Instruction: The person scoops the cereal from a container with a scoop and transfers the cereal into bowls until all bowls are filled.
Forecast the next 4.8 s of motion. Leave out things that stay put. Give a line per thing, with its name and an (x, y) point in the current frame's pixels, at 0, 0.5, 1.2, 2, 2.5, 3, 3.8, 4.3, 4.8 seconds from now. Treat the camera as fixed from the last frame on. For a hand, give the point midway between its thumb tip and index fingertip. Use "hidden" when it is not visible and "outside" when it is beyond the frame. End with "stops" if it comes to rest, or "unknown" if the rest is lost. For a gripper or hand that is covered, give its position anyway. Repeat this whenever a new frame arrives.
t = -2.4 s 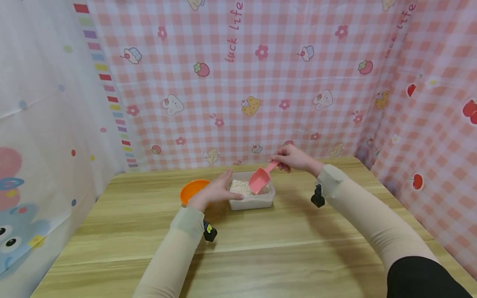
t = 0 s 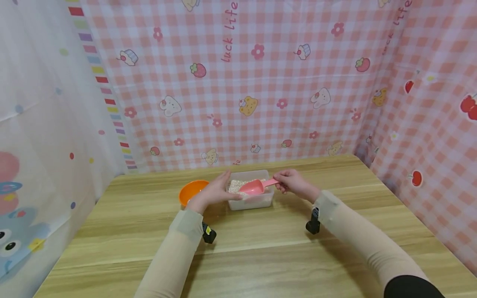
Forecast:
pink plastic scoop: (256, 187) (254, 188) (249, 186) (250, 184) (252, 176) (254, 173) (246, 169) (236, 169) (230, 169)
right hand: (270, 177) (268, 178) (259, 177) (263, 175) (267, 167) (269, 164) (261, 160) (251, 160) (245, 160)

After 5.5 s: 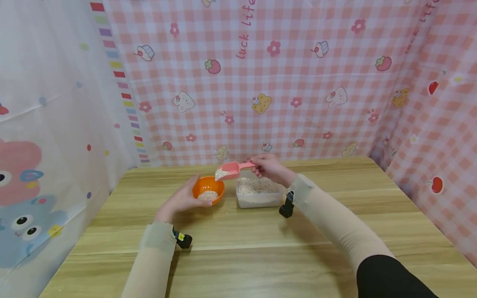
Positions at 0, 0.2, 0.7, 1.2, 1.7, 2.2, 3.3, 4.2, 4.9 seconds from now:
pink plastic scoop: (232, 171) (229, 171) (225, 172) (220, 173) (217, 174) (213, 178) (222, 177) (228, 175) (242, 168)
right hand: (247, 161) (245, 162) (241, 163) (235, 164) (231, 164) (225, 168) (229, 167) (240, 164) (255, 157)

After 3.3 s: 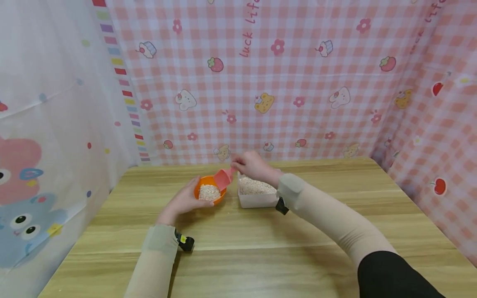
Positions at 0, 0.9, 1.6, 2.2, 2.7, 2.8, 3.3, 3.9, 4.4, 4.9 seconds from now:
pink plastic scoop: (224, 177) (230, 174) (244, 168) (262, 169) (269, 173) (270, 174) (277, 176) (273, 180) (270, 182) (266, 183)
right hand: (231, 166) (242, 163) (257, 157) (275, 157) (281, 159) (282, 159) (285, 160) (283, 167) (284, 170) (279, 170)

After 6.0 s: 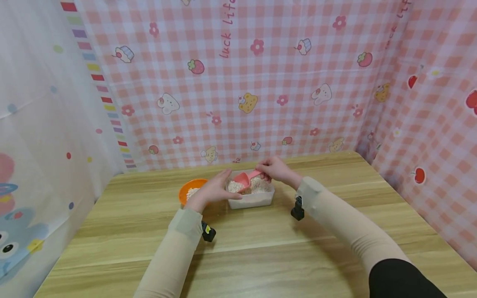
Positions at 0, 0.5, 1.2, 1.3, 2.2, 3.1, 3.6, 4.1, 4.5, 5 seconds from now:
pink plastic scoop: (244, 180) (244, 183) (247, 180) (248, 180) (253, 163) (250, 162) (243, 162) (236, 163) (231, 162) (226, 165)
right hand: (254, 169) (254, 171) (260, 169) (261, 169) (268, 154) (265, 154) (258, 153) (251, 154) (248, 153) (241, 156)

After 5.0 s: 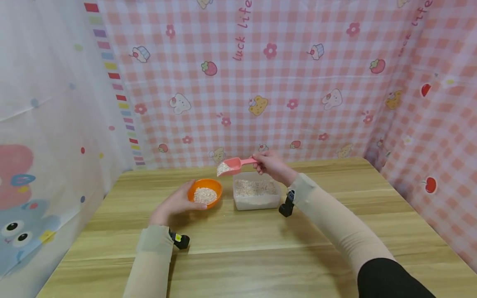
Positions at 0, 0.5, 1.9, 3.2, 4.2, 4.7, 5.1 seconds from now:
pink plastic scoop: (234, 166) (227, 167) (206, 186) (221, 178) (227, 170) (241, 161) (257, 160)
right hand: (249, 157) (243, 158) (218, 173) (230, 165) (239, 158) (255, 150) (271, 149)

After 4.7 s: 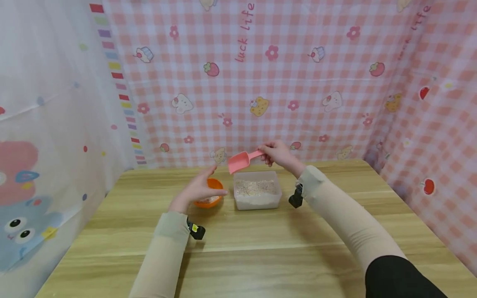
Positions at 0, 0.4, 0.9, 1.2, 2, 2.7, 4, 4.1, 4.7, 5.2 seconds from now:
pink plastic scoop: (241, 161) (258, 160) (266, 166) (270, 170) (270, 173) (272, 182) (269, 188) (267, 188) (259, 187) (258, 187)
left hand: (222, 176) (233, 178) (242, 177) (244, 181) (244, 181) unknown
right hand: (256, 150) (271, 150) (278, 154) (279, 156) (272, 159) (271, 165) (280, 178) (279, 179) (269, 177) (270, 177)

